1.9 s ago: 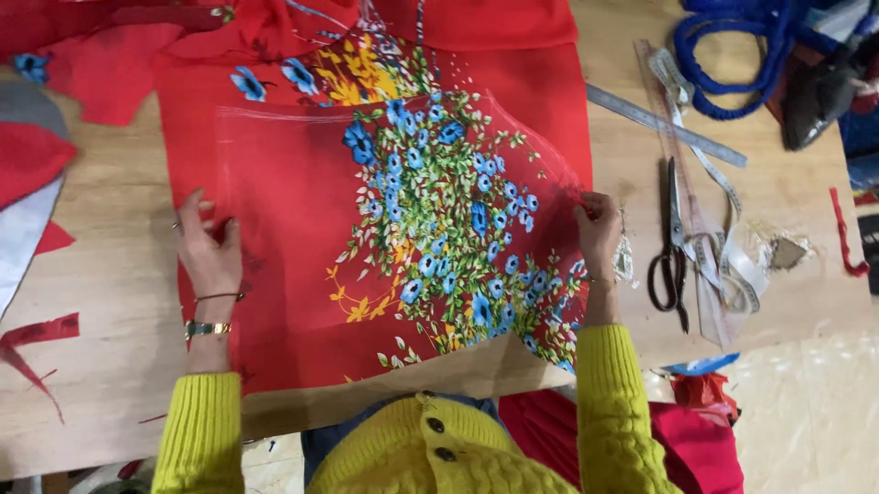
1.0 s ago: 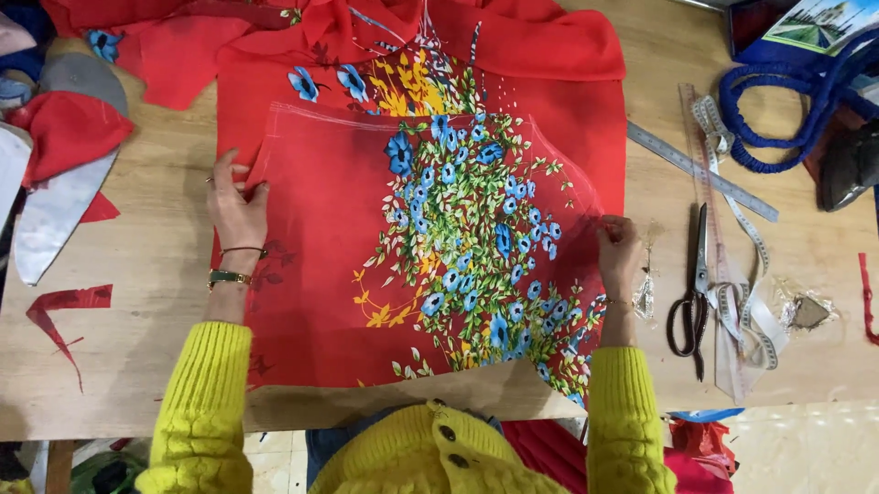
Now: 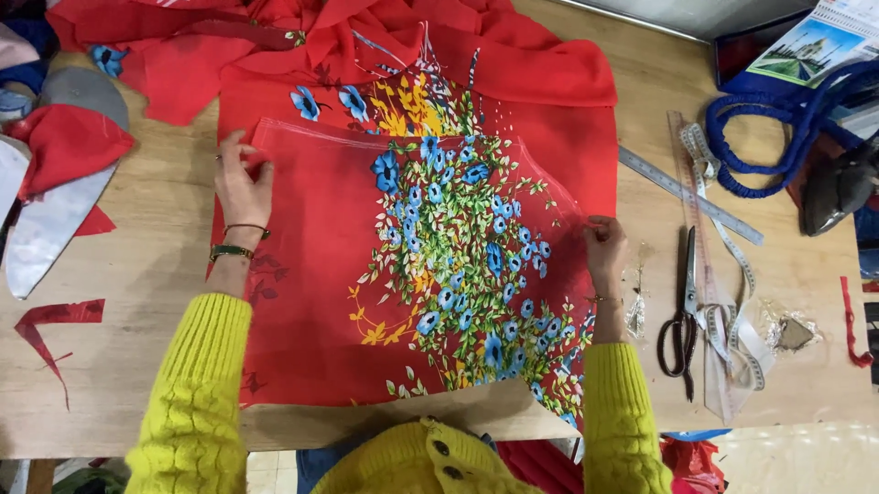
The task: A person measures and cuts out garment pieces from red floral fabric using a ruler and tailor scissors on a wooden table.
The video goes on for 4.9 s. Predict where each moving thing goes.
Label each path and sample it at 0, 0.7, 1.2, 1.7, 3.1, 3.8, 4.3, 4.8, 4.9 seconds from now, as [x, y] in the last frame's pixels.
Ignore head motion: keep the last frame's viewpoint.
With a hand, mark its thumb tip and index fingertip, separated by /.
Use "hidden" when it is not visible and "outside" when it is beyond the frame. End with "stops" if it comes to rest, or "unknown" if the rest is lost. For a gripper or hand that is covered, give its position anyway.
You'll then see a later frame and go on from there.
left hand: [267, 166]/[244, 130] [262, 140]/[226, 103] [274, 282]/[238, 242] [274, 315]/[241, 278] [271, 320]/[241, 286] [279, 321]/[249, 290] [275, 322]/[243, 290] [270, 318]/[239, 287] [269, 316]/[236, 286]
right hand: [585, 228]/[589, 218] [586, 231]/[591, 220] [593, 295]/[596, 284] [528, 289]/[526, 279] [575, 295]/[595, 273] [497, 269]/[485, 255] [530, 258]/[518, 252] [595, 274]/[589, 278] [601, 275]/[595, 279]

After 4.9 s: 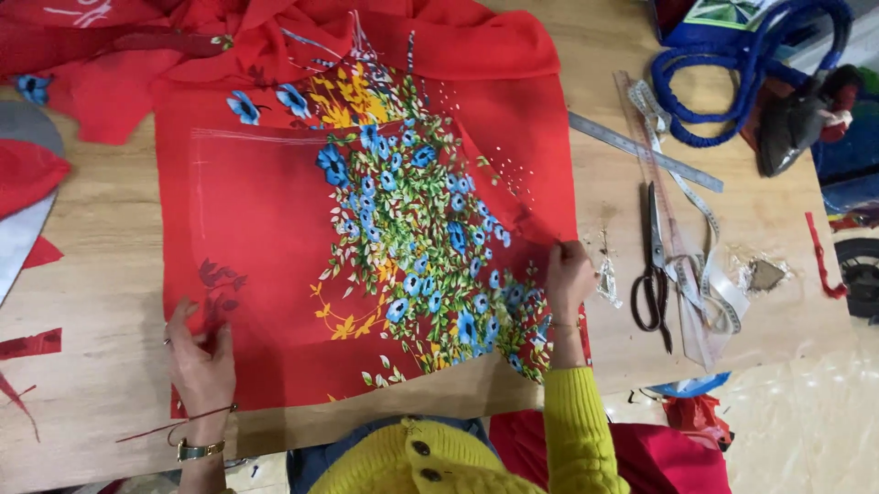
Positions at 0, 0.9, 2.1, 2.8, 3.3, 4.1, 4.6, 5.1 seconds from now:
cut red floral garment piece: [374, 231] [372, 237] [363, 241] [359, 286] [369, 304] [384, 253] [388, 249] [382, 243]
left hand: [227, 327]/[188, 301] [215, 234]/[181, 204] [204, 224]/[166, 200] [286, 378]/[299, 355] [242, 320]/[246, 289] [175, 179]/[158, 145] [194, 168]/[180, 134] [221, 234]/[204, 224]
right hand: [561, 244]/[556, 249] [549, 215]/[554, 213] [518, 240]/[517, 236] [534, 269]/[530, 265] [543, 261]/[538, 264] [586, 210]/[581, 212] [585, 189]/[582, 193] [564, 211]/[575, 197]

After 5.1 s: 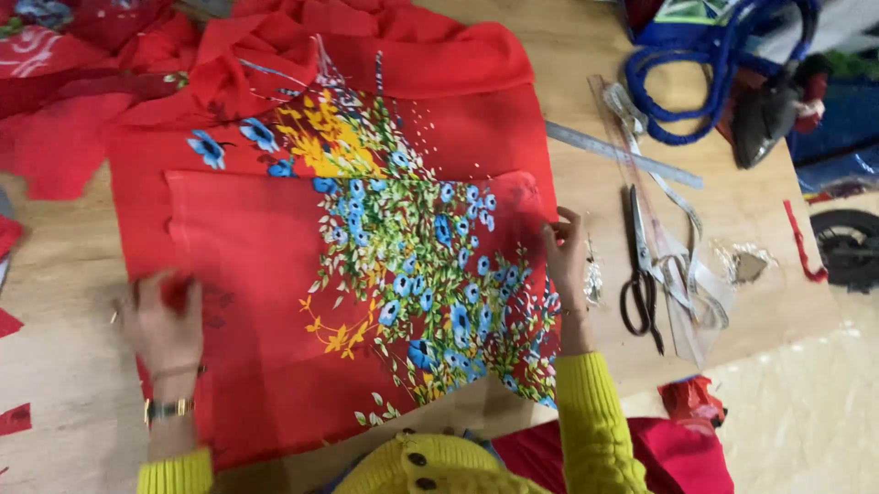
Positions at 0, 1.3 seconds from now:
left hand: [192, 282]/[173, 274] [206, 336]/[194, 340]
right hand: [547, 226]/[557, 210] [520, 283]/[510, 272]

